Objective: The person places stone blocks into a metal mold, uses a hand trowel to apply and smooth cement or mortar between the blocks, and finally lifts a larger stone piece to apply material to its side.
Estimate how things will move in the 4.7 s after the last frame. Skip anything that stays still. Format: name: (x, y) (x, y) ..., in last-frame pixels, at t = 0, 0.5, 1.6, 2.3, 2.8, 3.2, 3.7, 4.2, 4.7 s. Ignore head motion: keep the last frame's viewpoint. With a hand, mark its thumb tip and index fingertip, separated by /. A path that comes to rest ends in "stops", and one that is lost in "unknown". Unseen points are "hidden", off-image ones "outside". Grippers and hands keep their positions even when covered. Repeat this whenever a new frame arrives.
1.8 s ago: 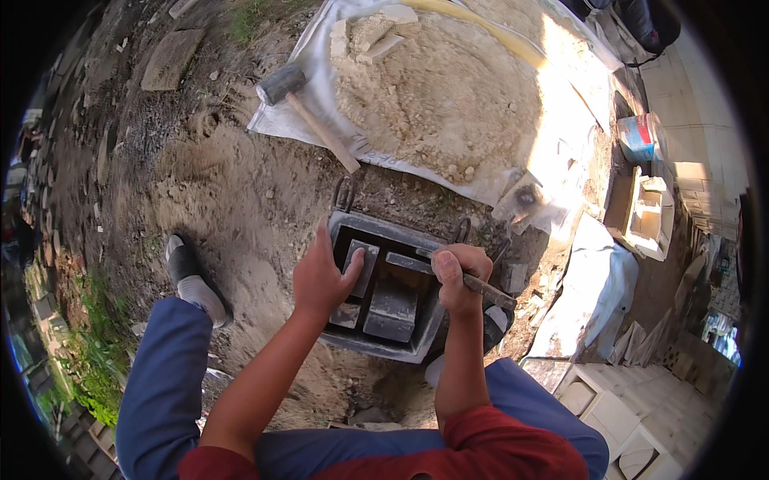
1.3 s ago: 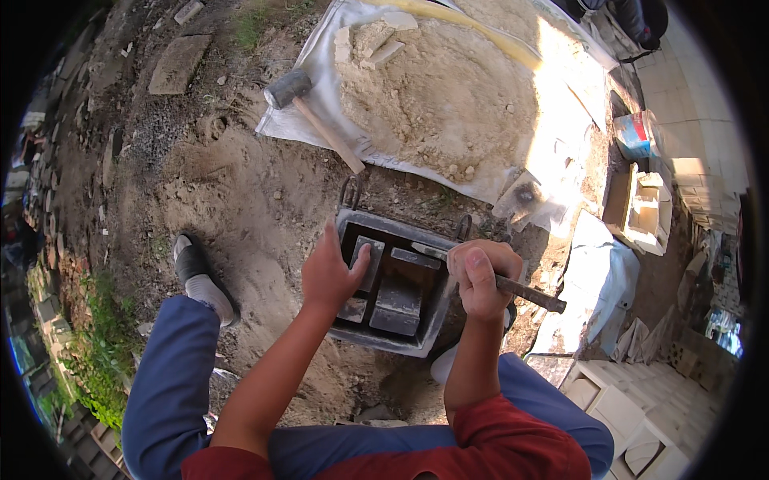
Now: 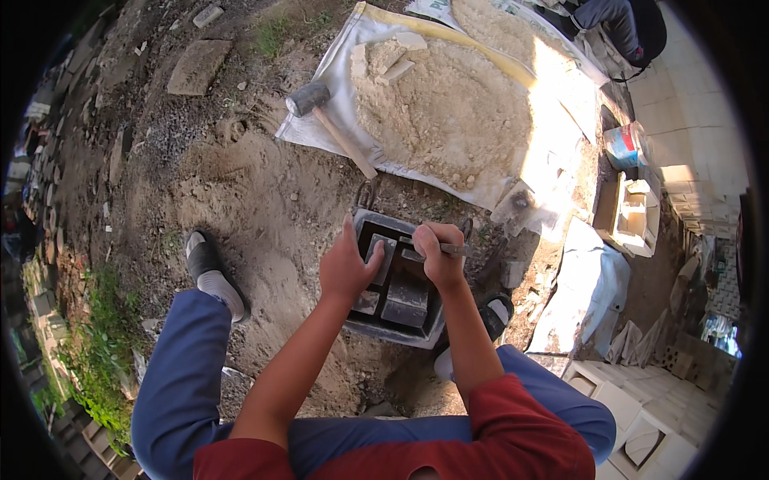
metal tamping tool with a flat head: (435, 246) (432, 250) (467, 257) (448, 254) (473, 258) (513, 280) (466, 269) (443, 269) (467, 259)
left hand: (379, 245)/(348, 216) (378, 246)/(346, 219) (378, 241)/(346, 217) (375, 242)/(344, 217) (400, 259)/(356, 198) (410, 261)/(378, 196) (411, 260)/(379, 203) (407, 256)/(374, 204) (404, 254)/(372, 197)
right hand: (420, 227)/(427, 252) (413, 232)/(422, 250) (445, 236)/(452, 256) (432, 238)/(437, 253) (520, 250)/(479, 260) (553, 273)/(507, 283) (493, 285)/(468, 272) (423, 246)/(429, 266) (454, 234)/(443, 238)

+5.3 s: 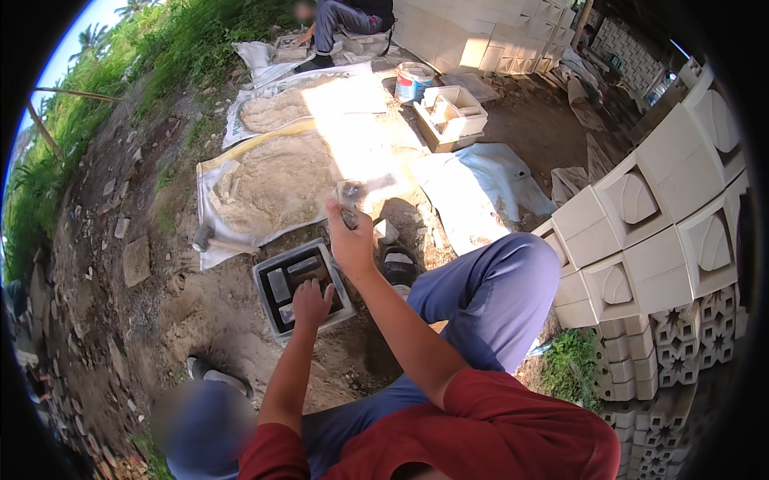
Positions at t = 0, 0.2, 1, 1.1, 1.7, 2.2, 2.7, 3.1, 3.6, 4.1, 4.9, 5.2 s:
metal tamping tool with a flat head: (346, 220) (349, 219) (349, 217) (342, 219) (346, 228) (339, 230) (339, 230) (318, 237) (314, 242) (312, 234) (314, 244) (309, 267)
left hand: (332, 285)/(318, 281) (327, 278)/(317, 287) (325, 288)/(320, 290) (325, 287)/(319, 291) (326, 290)/(319, 271) (320, 280)/(301, 259) (315, 283)/(297, 261) stops
right hand: (330, 201)/(327, 211) (335, 201)/(331, 210) (332, 202)/(325, 212) (329, 204)/(323, 215) (324, 212)/(322, 224) (319, 211)/(318, 230) (337, 193)/(338, 212) (311, 200)/(312, 219) (301, 210)/(303, 226) (302, 208)/(306, 225) (307, 207)/(318, 228) (298, 252)/(304, 264)

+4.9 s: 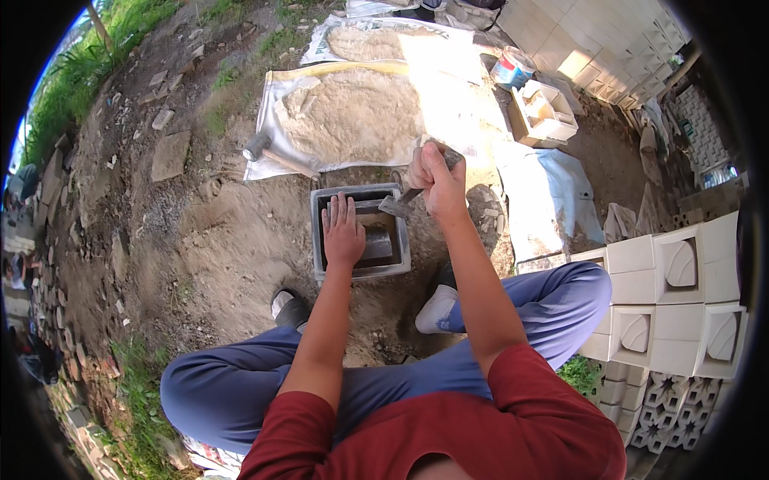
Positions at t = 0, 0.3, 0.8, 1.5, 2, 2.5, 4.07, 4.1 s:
metal tamping tool with a flat head: (418, 187) (395, 210) (384, 205) (370, 200) (352, 187) (350, 180) (358, 203) (358, 200)
left hand: (360, 225)/(351, 198) (339, 221)/(319, 205) (331, 221)/(306, 213) (328, 220)/(308, 213) (332, 217)/(312, 219) stops
right hand: (425, 146)/(428, 172) (388, 190)/(390, 204) (372, 193)/(372, 198) (361, 173)/(368, 195) (344, 155)/(349, 171) (333, 161)/(337, 173) (334, 189)/(345, 211) (332, 190)/(344, 211)

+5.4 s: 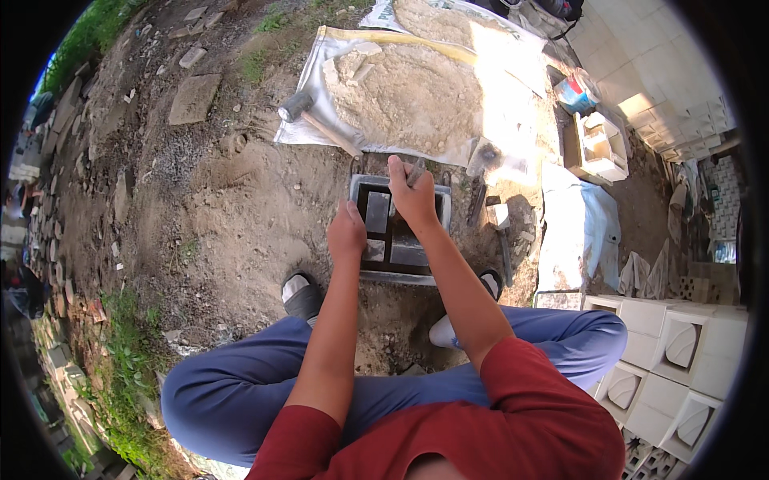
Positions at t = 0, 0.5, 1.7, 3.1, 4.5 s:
metal tamping tool with a flat head: (406, 187) (409, 193) (404, 219) (385, 230) (362, 164)
left hand: (352, 203)/(350, 207) (350, 203)/(348, 208) (328, 230)/(337, 241) (331, 237)/(343, 250) (336, 235)/(345, 248)
right hand: (389, 161)/(395, 187) (392, 165)/(395, 191) (410, 214)/(422, 224) (365, 230)/(381, 239) (363, 155)/(368, 173)

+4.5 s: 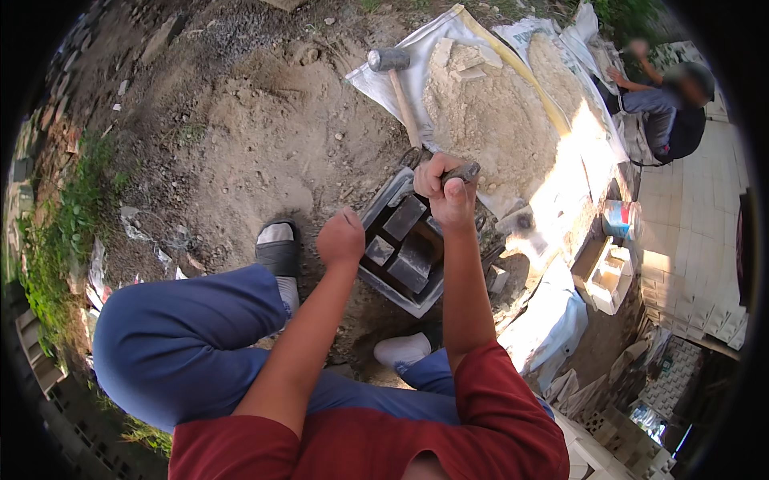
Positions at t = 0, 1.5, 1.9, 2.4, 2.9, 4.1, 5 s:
metal tamping tool with a flat head: (442, 181) (424, 193) (416, 234) (406, 245) (467, 299) (404, 297) (403, 300)
left hand: (349, 209)/(348, 224) (343, 208)/(344, 225) (334, 203)/(349, 221) stops
right hand: (456, 179)/(436, 189) (447, 204)/(418, 203) (418, 239)/(400, 233) (412, 256)/(390, 245) (518, 315)/(486, 296) (398, 286)/(393, 299) (390, 298)/(396, 309)

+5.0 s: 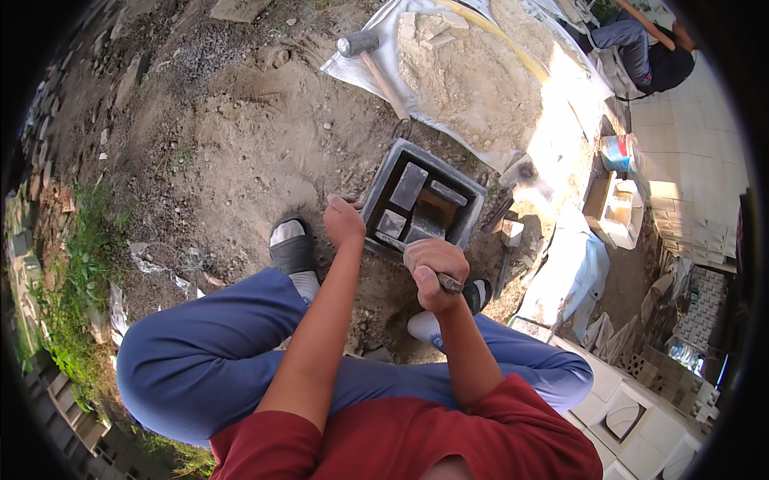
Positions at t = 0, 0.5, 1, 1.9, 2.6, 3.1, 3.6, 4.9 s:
metal tamping tool with a flat head: (423, 263) (403, 247) (410, 247) (418, 257) (436, 273) (452, 279) (431, 274) (500, 297)
left hand: (332, 193)/(355, 201) (326, 196)/(352, 198) (328, 195)/(351, 200) (330, 193)/(350, 200) (339, 183)/(342, 201) (343, 179)/(345, 200) (345, 180)/(344, 199) (405, 244)/(407, 212)
right hand: (410, 263)/(419, 273) (394, 246)/(399, 257) (399, 242)/(399, 254) (410, 245)/(415, 262) (427, 263)/(435, 282) (445, 266)/(450, 282) (412, 259)/(419, 272) (539, 269)/(524, 295)

